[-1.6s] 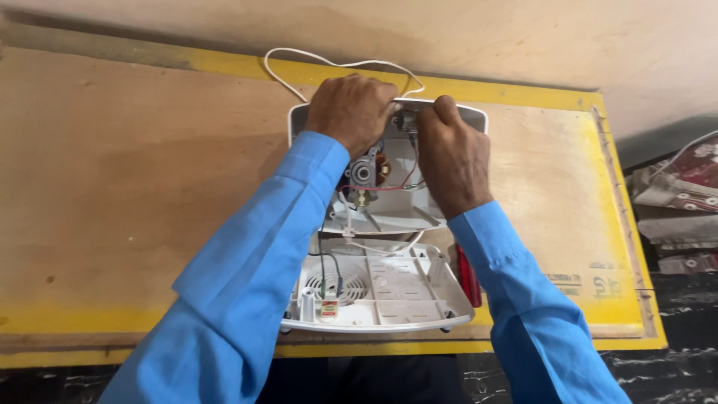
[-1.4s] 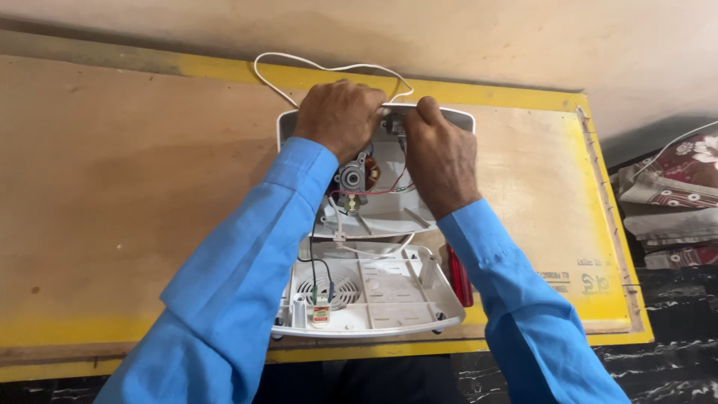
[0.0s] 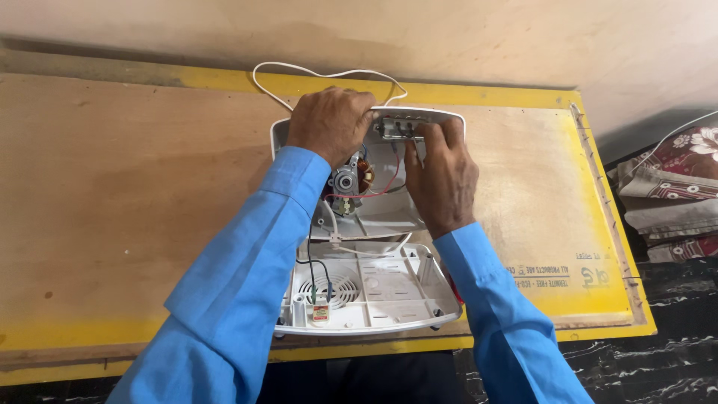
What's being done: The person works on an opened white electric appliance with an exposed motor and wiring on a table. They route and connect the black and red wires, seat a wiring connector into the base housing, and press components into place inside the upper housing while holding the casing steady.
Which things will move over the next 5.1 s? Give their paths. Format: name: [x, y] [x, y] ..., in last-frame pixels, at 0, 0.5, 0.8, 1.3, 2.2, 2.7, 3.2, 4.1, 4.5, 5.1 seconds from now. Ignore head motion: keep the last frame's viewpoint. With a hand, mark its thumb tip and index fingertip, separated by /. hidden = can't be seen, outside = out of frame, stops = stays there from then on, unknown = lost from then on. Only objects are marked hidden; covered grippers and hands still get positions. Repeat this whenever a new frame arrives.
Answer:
right hand: [406, 143]/[418, 131] [407, 140]/[414, 132] [407, 140]/[414, 135] [407, 142]/[414, 141] [408, 151]/[414, 142] [413, 150]/[401, 136] [420, 147]/[411, 137] [432, 152]/[436, 121] [416, 150]/[412, 135] [420, 140]/[411, 139]

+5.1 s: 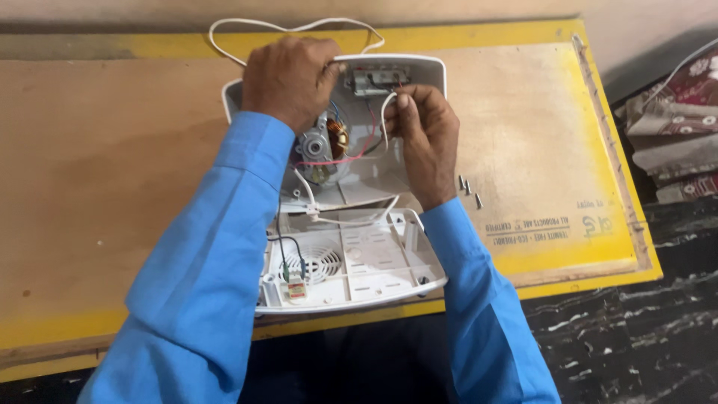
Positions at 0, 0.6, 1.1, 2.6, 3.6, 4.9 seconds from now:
right hand: [402, 95]/[393, 95] [368, 147]/[375, 152] [369, 159]/[373, 154] [366, 173]/[365, 170] [359, 173]/[351, 160] outside

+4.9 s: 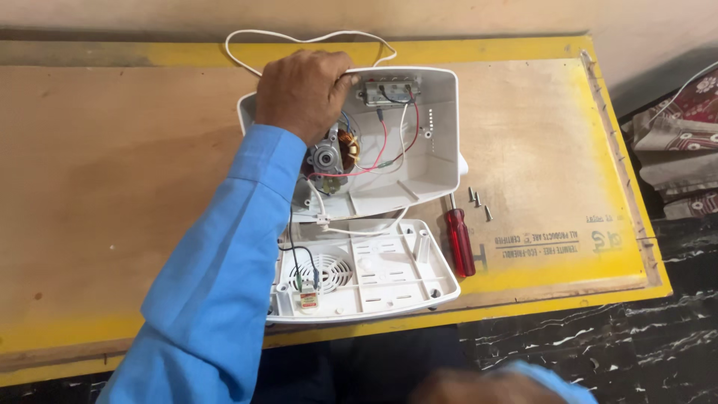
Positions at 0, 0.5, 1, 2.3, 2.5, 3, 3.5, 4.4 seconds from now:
red, white and black wires: [404, 135] [404, 135] [404, 135] [386, 135] [384, 137] [387, 134] [393, 134] [406, 133]

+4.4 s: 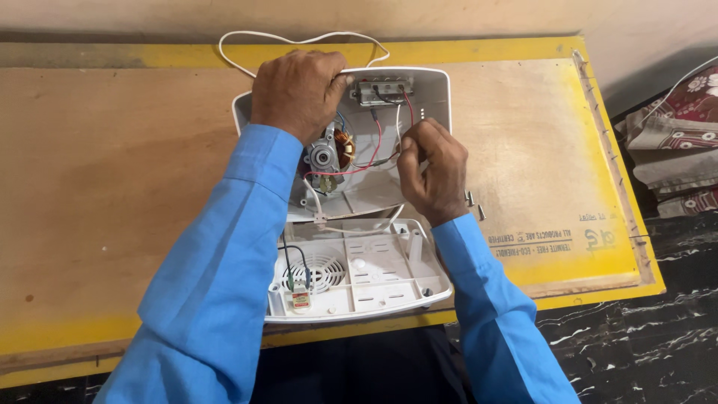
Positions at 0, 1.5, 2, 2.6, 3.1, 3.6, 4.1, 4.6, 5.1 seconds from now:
right hand: [410, 138]/[408, 149] [407, 129]/[401, 134] [399, 107]/[394, 93] [403, 104]/[400, 94] [402, 101]/[399, 95] [399, 95]/[397, 92] [399, 96]/[396, 88] stops

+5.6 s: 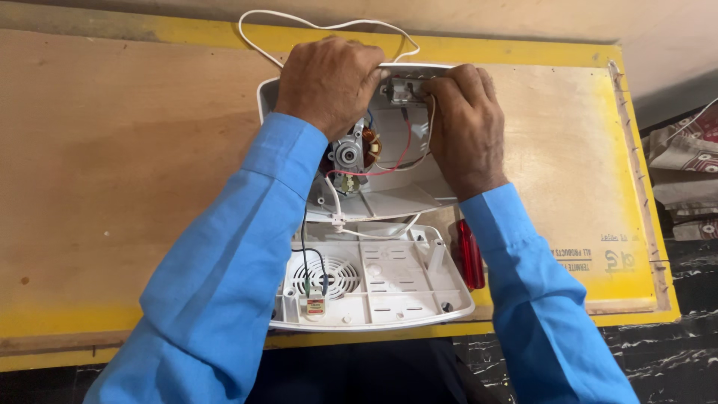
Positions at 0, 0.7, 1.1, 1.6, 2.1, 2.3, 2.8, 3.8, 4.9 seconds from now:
red, white and black wires: [429, 134] [428, 136] [433, 136] [439, 133] [437, 131] [440, 131] [439, 133] [433, 134] [414, 143]
right hand: [431, 93]/[428, 87] [428, 95]/[425, 88] [432, 96]/[429, 91] [435, 94]/[437, 89] [437, 91]/[435, 85] [436, 93]/[436, 88] [438, 96]/[434, 87] [433, 99]/[431, 92] [403, 143]/[415, 127]

